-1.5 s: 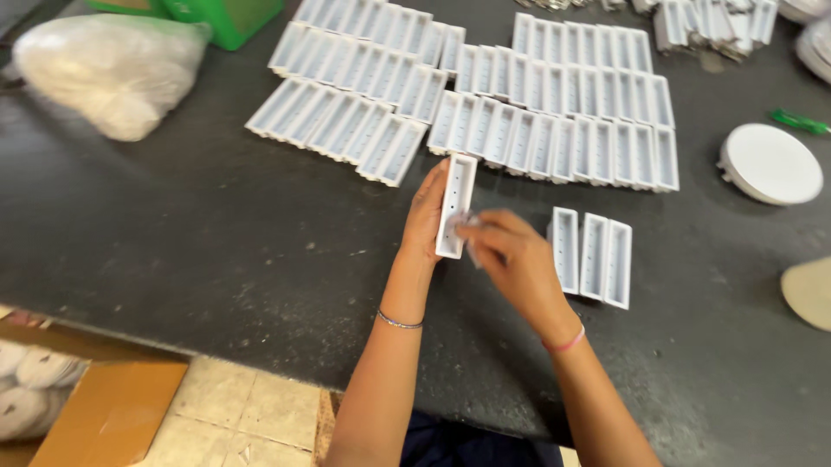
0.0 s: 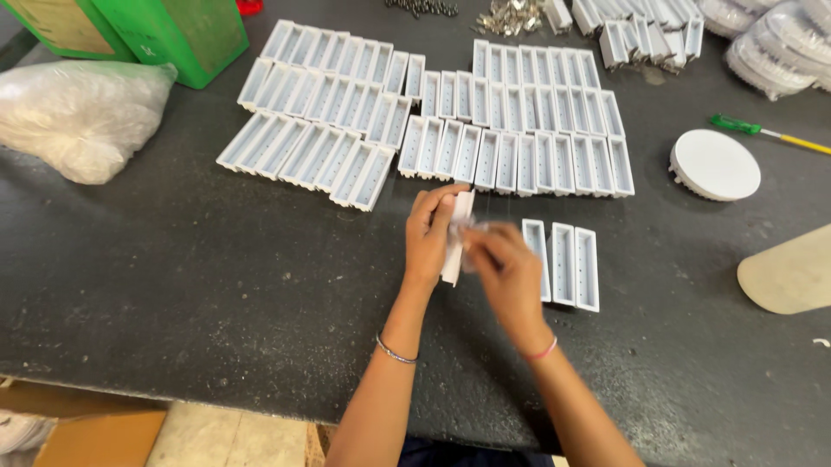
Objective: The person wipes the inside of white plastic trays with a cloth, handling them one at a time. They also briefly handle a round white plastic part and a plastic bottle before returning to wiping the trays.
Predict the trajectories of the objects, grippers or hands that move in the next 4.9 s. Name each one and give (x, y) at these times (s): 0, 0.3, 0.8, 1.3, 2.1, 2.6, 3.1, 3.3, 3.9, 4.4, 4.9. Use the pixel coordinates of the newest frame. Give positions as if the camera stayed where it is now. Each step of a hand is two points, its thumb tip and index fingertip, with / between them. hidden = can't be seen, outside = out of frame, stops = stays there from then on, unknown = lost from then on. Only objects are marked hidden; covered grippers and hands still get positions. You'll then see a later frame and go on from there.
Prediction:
white rectangular plastic tray: (457, 237) (455, 241) (447, 234) (437, 228) (424, 226) (422, 222) (417, 230) (416, 234) (403, 225) (206, 208) (182, 201)
small greyish-pink cloth: (469, 241) (471, 204) (447, 211) (440, 302) (436, 260) (538, 231) (579, 232) (577, 234) (579, 230) stops
left hand: (451, 200)/(465, 192) (451, 199)/(463, 191) (435, 192)/(451, 183) (421, 187)/(438, 176) (407, 187)/(424, 174) (415, 189)/(424, 184) (417, 199)/(415, 194) (417, 206)/(410, 199) (415, 243)/(393, 200) (235, 223)/(180, 197) (194, 216)/(168, 213)
right hand: (471, 245)/(465, 227) (478, 207)/(478, 194) (455, 219)/(451, 203) (450, 309)/(437, 297) (447, 268)/(426, 252) (546, 236)/(544, 220) (582, 230)/(586, 216) stops

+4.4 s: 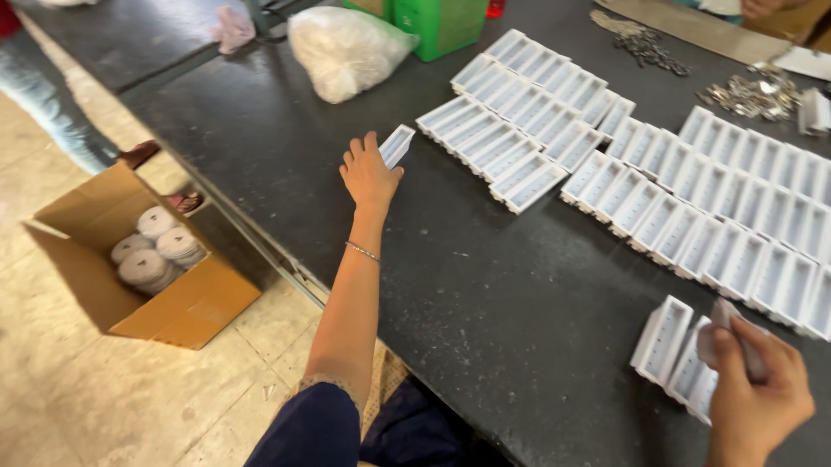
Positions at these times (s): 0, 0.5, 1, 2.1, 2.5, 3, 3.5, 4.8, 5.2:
white rectangular plastic tray: (392, 150) (381, 138) (424, 103) stops
white rectangular plastic tray: (662, 340) (662, 340) (662, 340) (637, 301) (615, 284) (626, 296) (635, 324) (603, 276) (608, 274)
small greyish-pink cloth: (722, 336) (721, 335) (724, 337) (757, 350) (690, 328) (628, 310) (688, 312) (594, 374) (608, 347)
left hand: (397, 174)/(373, 136) (373, 155)/(358, 144) (409, 124)/(395, 96) (618, 289)/(610, 294) (606, 249)/(628, 266) (619, 259)/(639, 265) (636, 283)/(655, 294) (607, 239)/(628, 250) (613, 234)/(637, 242)
right hand: (723, 342)/(739, 329) (721, 340)/(733, 331) (729, 337)/(746, 326) (763, 350)/(780, 343) (693, 330)/(703, 318) (626, 320)/(634, 306) (675, 321)/(685, 310) (593, 377)/(595, 362) (613, 350)/(615, 333)

